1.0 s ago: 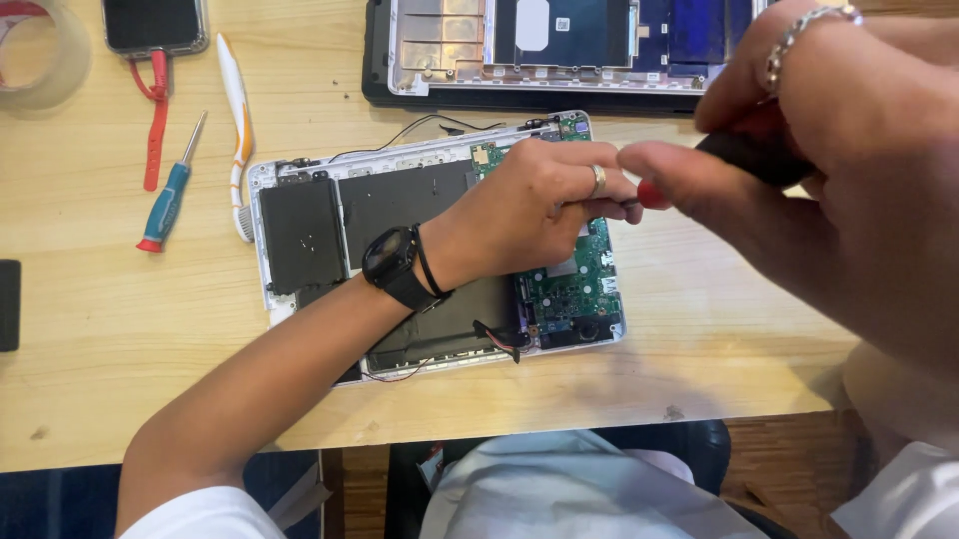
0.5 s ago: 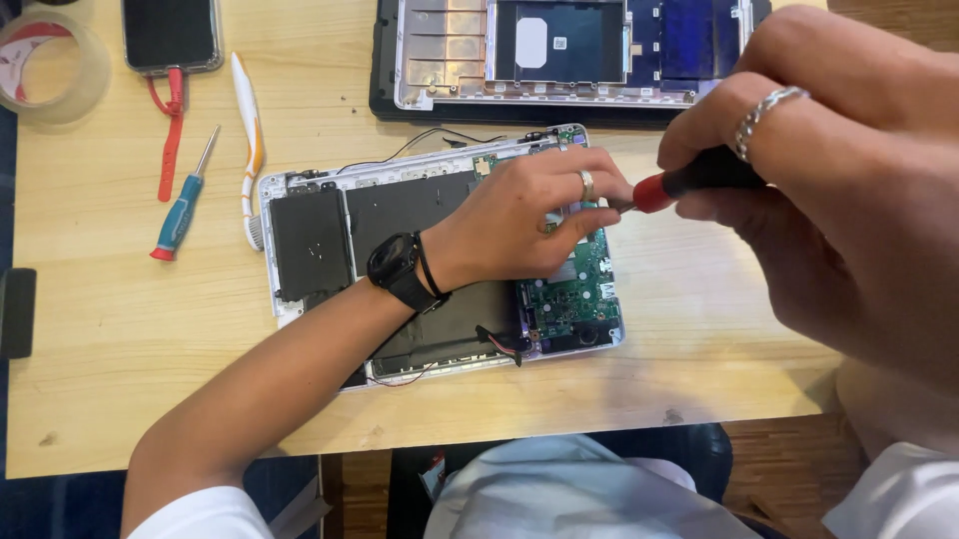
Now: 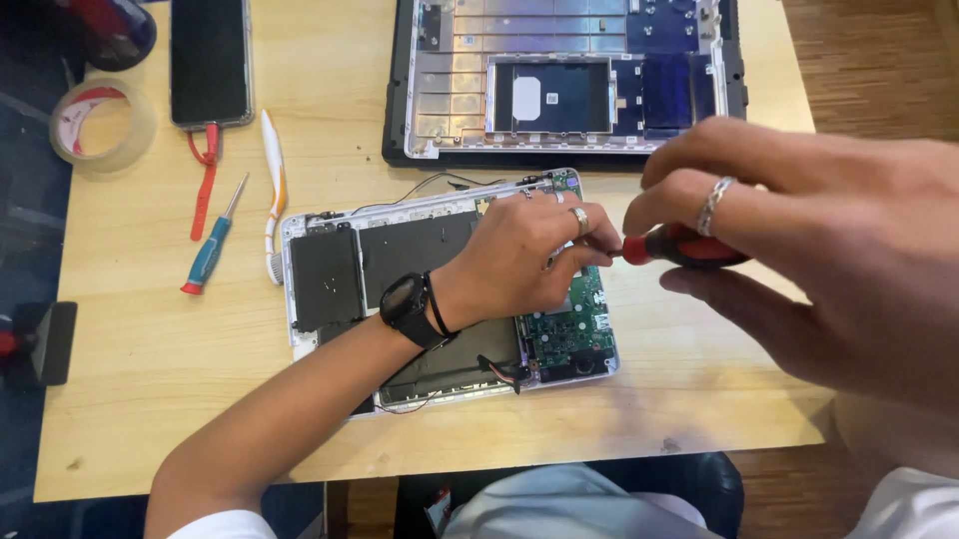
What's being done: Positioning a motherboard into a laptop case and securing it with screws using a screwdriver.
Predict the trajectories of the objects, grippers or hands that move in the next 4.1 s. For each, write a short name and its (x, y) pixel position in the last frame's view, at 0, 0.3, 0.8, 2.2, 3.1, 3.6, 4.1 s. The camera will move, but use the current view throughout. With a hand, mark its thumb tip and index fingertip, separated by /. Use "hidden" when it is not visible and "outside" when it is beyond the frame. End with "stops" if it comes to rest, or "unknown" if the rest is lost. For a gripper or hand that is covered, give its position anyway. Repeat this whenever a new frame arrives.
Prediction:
red and black screwdriver: (668, 247) (670, 240) (659, 233) hidden hidden (766, 141) (660, 133)
left hand: (603, 248)/(612, 246) (622, 270)/(612, 244) (612, 255)/(615, 241) (581, 244)/(603, 247) (592, 233)/(594, 242) (363, 119)/(388, 111) (346, 136)/(354, 141)
right hand: (680, 251)/(637, 236) (639, 250)/(687, 229) (672, 253)/(681, 217) unknown

